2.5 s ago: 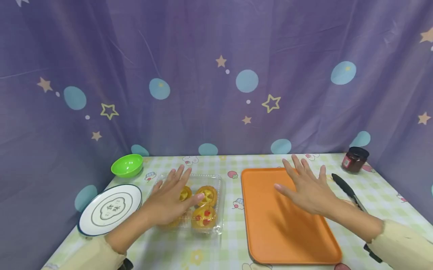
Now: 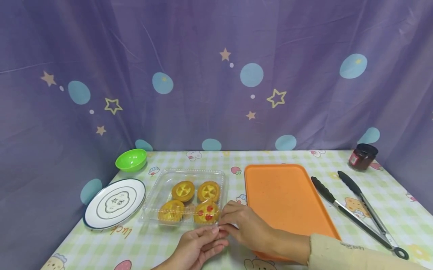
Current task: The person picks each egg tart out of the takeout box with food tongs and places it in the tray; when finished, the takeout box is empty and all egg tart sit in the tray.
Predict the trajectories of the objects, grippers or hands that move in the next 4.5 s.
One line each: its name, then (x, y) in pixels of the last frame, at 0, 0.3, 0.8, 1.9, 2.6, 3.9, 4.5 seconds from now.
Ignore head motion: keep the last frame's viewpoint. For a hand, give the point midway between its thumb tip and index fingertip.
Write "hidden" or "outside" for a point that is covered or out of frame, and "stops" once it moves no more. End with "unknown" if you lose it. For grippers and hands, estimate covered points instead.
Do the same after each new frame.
clear plastic takeout box with hinged lid: (185, 197) (185, 198) (186, 197) (185, 197) (183, 195) (187, 183) (191, 180)
right hand: (214, 229) (213, 228) (213, 227) (214, 226) (210, 217) (216, 131) (223, 134)

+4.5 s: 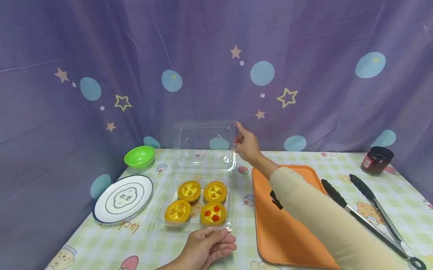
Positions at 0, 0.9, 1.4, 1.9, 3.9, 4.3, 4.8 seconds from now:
clear plastic takeout box with hinged lid: (199, 178) (197, 188) stops
right hand: (231, 133) (229, 166) (228, 165) (233, 150) unknown

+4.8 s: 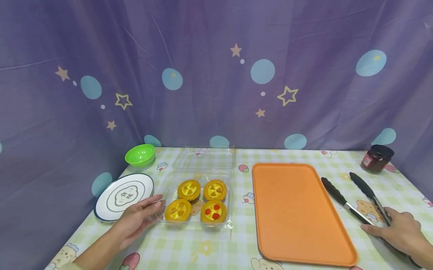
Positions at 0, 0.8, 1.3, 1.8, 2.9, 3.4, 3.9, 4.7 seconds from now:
black-tipped metal food tongs: (365, 208) (364, 199) (343, 186) (313, 179) (268, 178) (258, 183) (250, 187) (243, 194)
right hand: (371, 219) (369, 206) (351, 191) (317, 184) (269, 180) (259, 185) (253, 189) (247, 202)

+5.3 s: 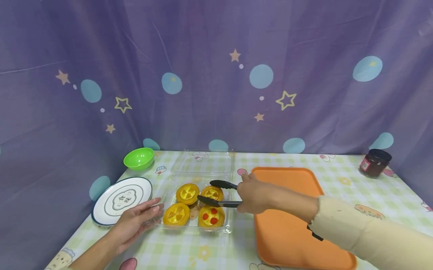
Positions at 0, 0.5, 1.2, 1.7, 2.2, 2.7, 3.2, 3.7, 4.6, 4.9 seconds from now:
black-tipped metal food tongs: (233, 196) (229, 200) (227, 199) (228, 198) (230, 197) (232, 189) (237, 184) (257, 178) (292, 182) (297, 181)
egg tart with yellow topping: (212, 195) (208, 197) (208, 196) (209, 196) (209, 196) (209, 184) (214, 178) (231, 169) (265, 174) (273, 175)
right hand: (239, 208) (236, 215) (235, 212) (236, 208) (237, 205) (239, 196) (245, 192) (263, 185) (297, 193) (300, 191)

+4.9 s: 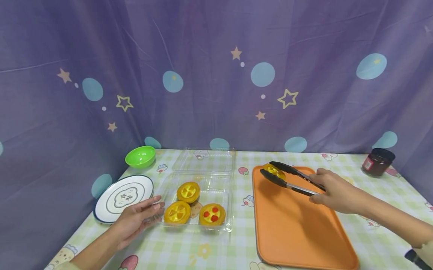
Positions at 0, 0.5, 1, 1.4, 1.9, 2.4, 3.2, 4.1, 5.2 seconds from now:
black-tipped metal food tongs: (298, 181) (298, 188) (297, 191) (294, 188) (283, 186) (268, 189) (250, 195) (244, 200) (234, 208)
right hand: (301, 190) (301, 197) (302, 197) (300, 192) (289, 189) (275, 191) (257, 203) (250, 199) (243, 211)

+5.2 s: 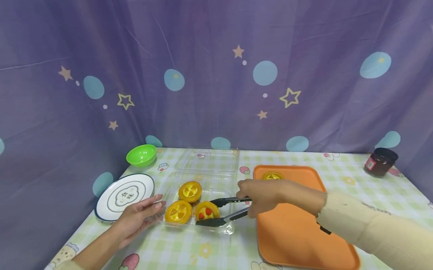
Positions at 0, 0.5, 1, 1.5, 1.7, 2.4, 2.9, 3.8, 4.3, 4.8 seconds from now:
black-tipped metal food tongs: (235, 208) (239, 197) (245, 197) (255, 188) (261, 187) (294, 181) (316, 183) (332, 195) (331, 195) (333, 188)
egg tart with red berries: (207, 213) (210, 200) (214, 199) (224, 187) (230, 186) (261, 174) (283, 173) (300, 186) stops
right hand: (244, 211) (245, 198) (250, 197) (261, 192) (267, 190) (298, 185) (322, 186) (337, 199) (336, 200) (339, 194)

